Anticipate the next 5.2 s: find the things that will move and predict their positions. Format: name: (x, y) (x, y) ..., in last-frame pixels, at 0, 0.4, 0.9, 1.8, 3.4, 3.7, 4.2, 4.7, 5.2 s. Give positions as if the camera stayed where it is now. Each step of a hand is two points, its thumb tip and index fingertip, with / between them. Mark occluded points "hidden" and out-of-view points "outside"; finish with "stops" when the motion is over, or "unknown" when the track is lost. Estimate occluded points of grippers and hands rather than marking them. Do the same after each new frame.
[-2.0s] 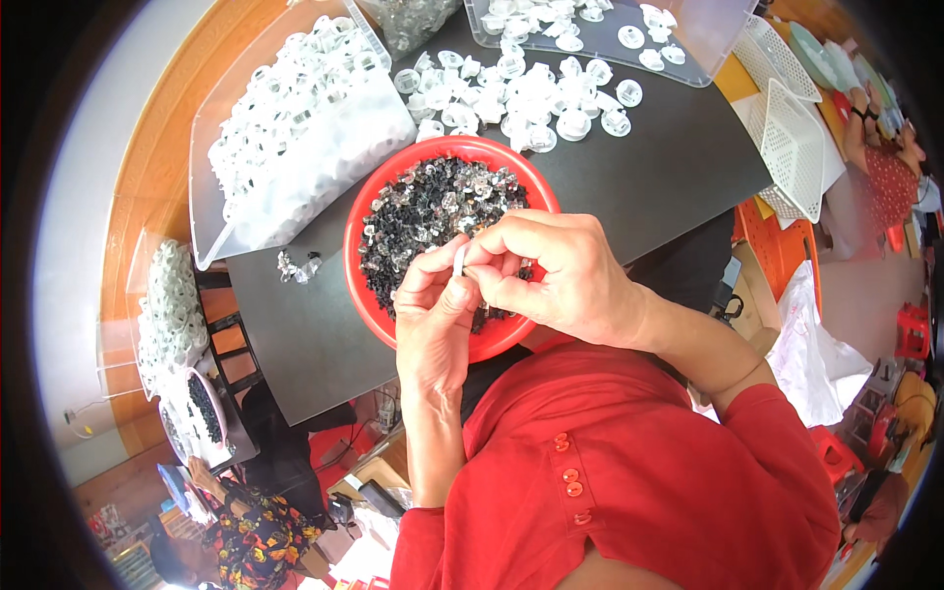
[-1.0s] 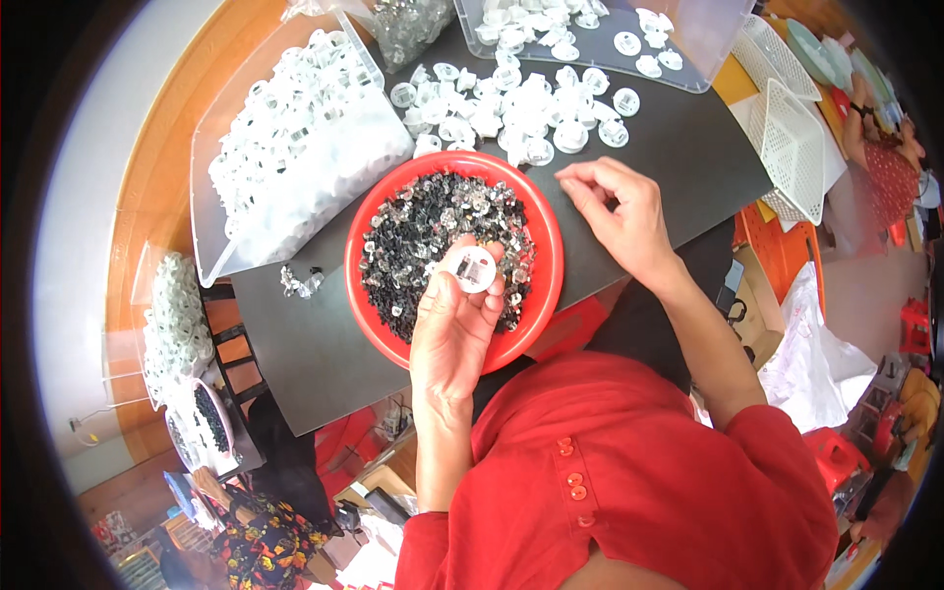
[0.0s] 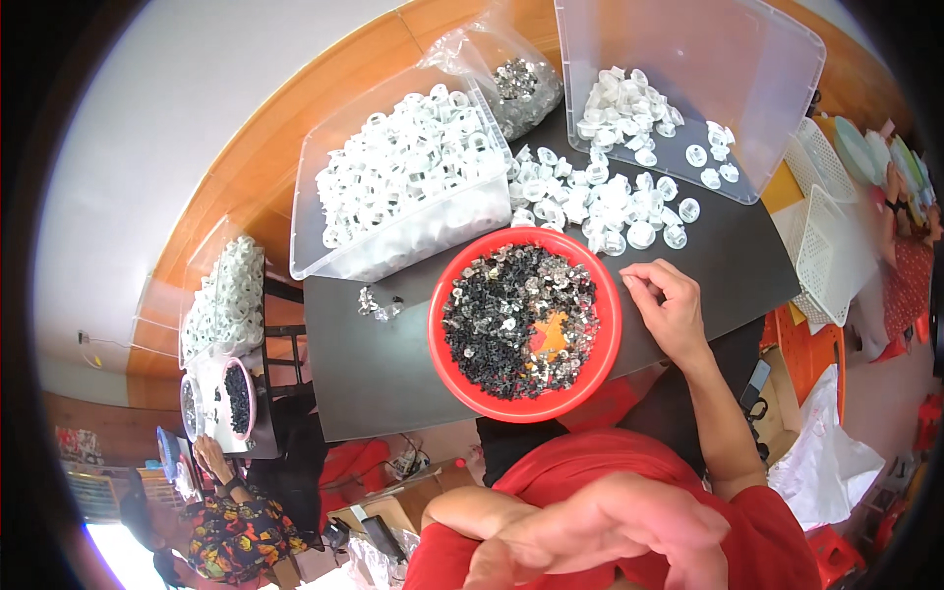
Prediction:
white round plastic housing: hidden hidden hidden hidden (572, 330) (534, 358) (517, 352) (469, 355) (482, 357)
left hand: outside/(695, 517) outside outside/(635, 510) (395, 352)/(392, 348) (542, 370)/(527, 328) (528, 353)/(527, 334) (518, 361)/(503, 327) (453, 351)/(470, 326) (494, 341)/(496, 334)
right hand: (632, 279)/(630, 272) (632, 279)/(630, 272) (633, 276)/(632, 270) (634, 245)/(638, 242) (593, 307)/(552, 295) (554, 341)/(533, 324) (535, 346)/(533, 355) (525, 307)/(531, 293) (526, 319)/(530, 317)

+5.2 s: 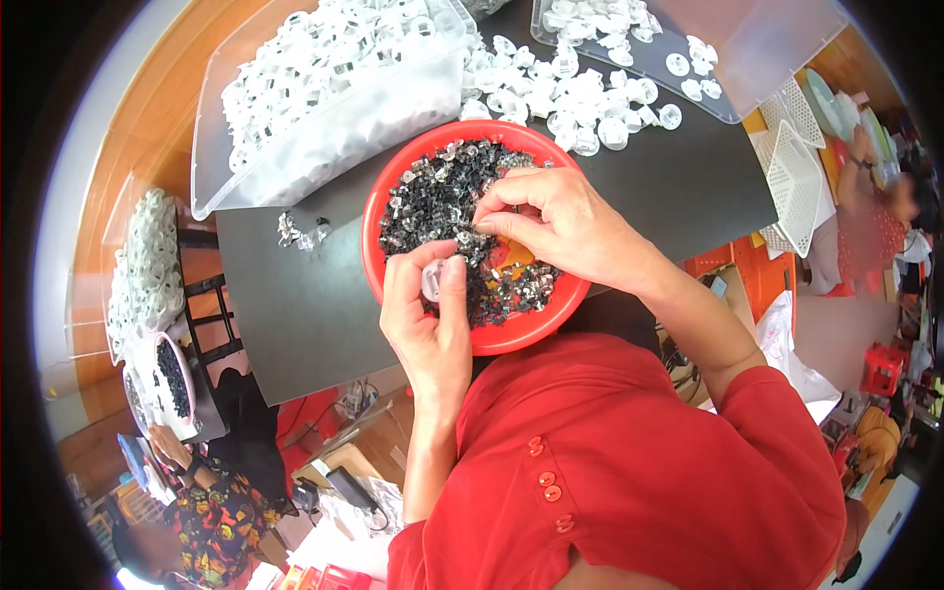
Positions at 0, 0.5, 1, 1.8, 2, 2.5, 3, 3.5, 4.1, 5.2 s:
white round plastic housing: (437, 280) (451, 275) (457, 270) (471, 249) (471, 251) (485, 230) (491, 230) (483, 223) (439, 276) (389, 318)
small metal clip: hidden (469, 240) (473, 233) (472, 246) (476, 241) (488, 228) hidden hidden hidden hidden
left hand: (451, 258)/(452, 249) (466, 252)/(475, 257) (443, 249)/(459, 242) (441, 243)/(462, 230) (441, 245)/(462, 233) (464, 241)/(462, 211) (477, 243)/(479, 212) (468, 238)/(468, 194) (426, 294)/(421, 253) (385, 330)/(372, 291)
right hand: (490, 229)/(493, 227) (492, 236)/(484, 227) (492, 233)/(501, 226) (504, 258)/(484, 242) (500, 261)/(478, 245) (497, 224)/(490, 207) (514, 222)/(508, 210) (507, 219)/(498, 207) (512, 259)/(503, 246) (540, 228)/(541, 222)

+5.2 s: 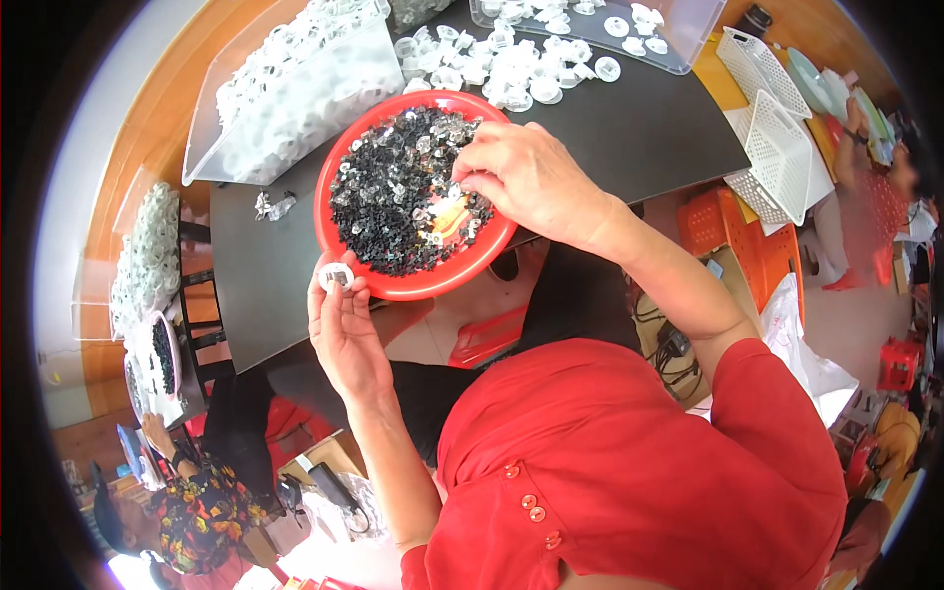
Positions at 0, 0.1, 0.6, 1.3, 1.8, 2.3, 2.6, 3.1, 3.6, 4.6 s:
white round plastic housing: (336, 277) (336, 278) (314, 233) (343, 145) (361, 178) (394, 194) (391, 189) (384, 179) (381, 177) (345, 132)
small black plastic insert: hidden hidden hidden hidden (437, 206) (383, 175) (383, 169) (370, 161) (363, 156) (335, 124)
left hand: (329, 285)/(325, 253) (326, 285)/(325, 253) (290, 235)/(306, 205) (308, 138)/(344, 115) (339, 163)/(366, 154) (374, 177)/(395, 164) (372, 180)/(383, 164) (360, 170)/(375, 154) (353, 165)/(374, 149) (327, 142)/(334, 118)
right hand: (469, 178)/(471, 173) (464, 190)/(465, 183) (447, 225)/(443, 220) (458, 229)/(447, 219) (444, 219)/(445, 207) (405, 183)/(386, 164) (406, 168)/(382, 153) (400, 166)/(386, 152) (392, 155)/(375, 144) (357, 127)/(353, 112)

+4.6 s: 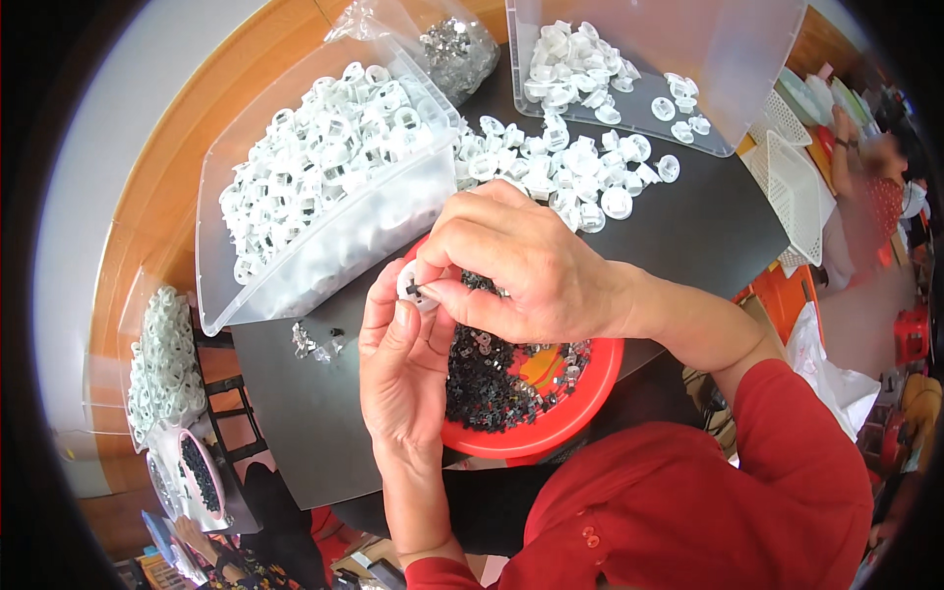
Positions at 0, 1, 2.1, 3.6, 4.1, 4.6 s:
white round plastic housing: hidden hidden hidden (481, 281) (437, 288) (438, 293)
left hand: (402, 306)/(394, 261) (385, 308)/(393, 268) (419, 316)/(392, 291) (467, 305)/(446, 258) (427, 302)/(421, 267) (429, 301)/(420, 263)
right hand: (441, 289)/(439, 275) (440, 302)/(444, 290) (439, 304)/(441, 288) (496, 266)/(484, 258) (537, 295)/(537, 281) (548, 345)/(549, 336)

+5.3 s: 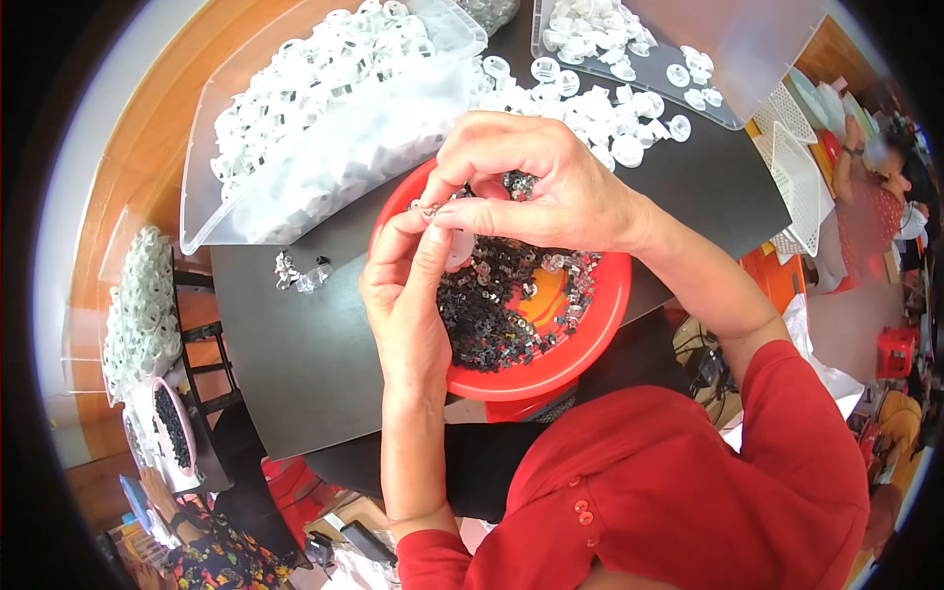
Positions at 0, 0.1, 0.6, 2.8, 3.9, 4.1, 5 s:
white round plastic housing: (456, 246) (460, 247) (447, 254) (437, 228) (441, 231) (440, 224) (449, 222)
small metal clip: (429, 212) (438, 208) (463, 181) (448, 219) stops
left hand: (433, 223)/(441, 205) (435, 224)/(442, 215) (431, 229)/(436, 224) (413, 226)/(434, 195) (431, 227)/(433, 193) (435, 233)/(431, 193) (453, 234)/(432, 187)
right hand: (454, 223)/(446, 206) (458, 219)/(450, 203) (484, 198)/(474, 186) (469, 214)/(475, 205) (467, 239)/(467, 225) (468, 230)/(468, 220) (465, 216)/(455, 197)

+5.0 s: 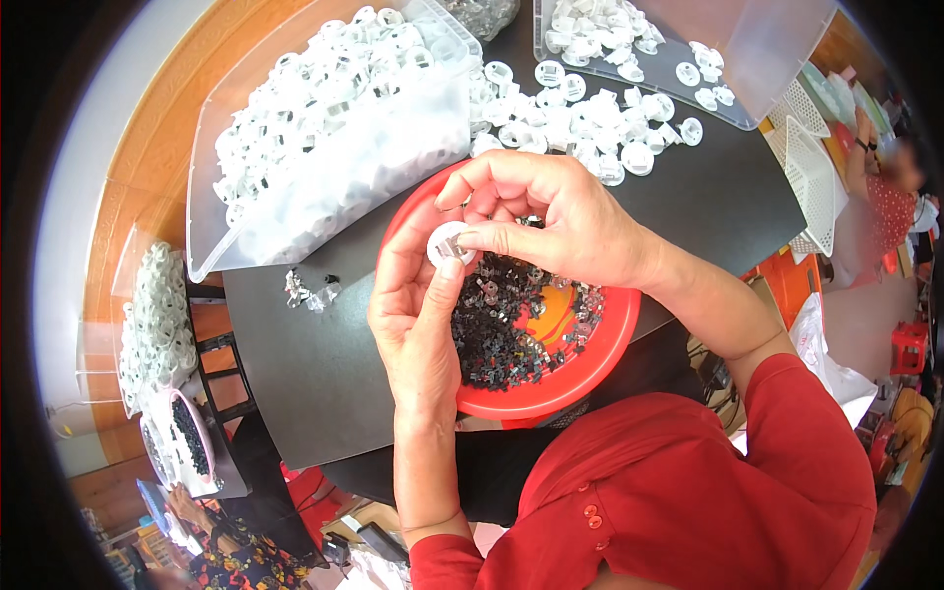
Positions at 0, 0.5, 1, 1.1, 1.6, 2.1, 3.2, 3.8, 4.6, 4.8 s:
white round plastic housing: (451, 245) (440, 256) (440, 252) (440, 249) (402, 241) (385, 239) (437, 241) (474, 208) (473, 199) (476, 198)
left hand: (456, 256)/(434, 208) (443, 257)/(437, 225) (436, 257)/(430, 215) (436, 251)/(424, 209) (395, 252)/(387, 203) (376, 253)/(366, 209) (433, 252)/(401, 201) (335, 279)/(317, 263) (304, 287)/(283, 272) (318, 297)/(295, 277)
right hand: (467, 239)/(456, 219) (465, 254)/(460, 233) (469, 253)/(461, 234) (468, 249)/(459, 230) (523, 175)/(526, 165) (550, 232)/(544, 218) (461, 240)/(467, 223) (492, 211)/(504, 211) (492, 205)/(493, 203) (493, 204)/(494, 203)

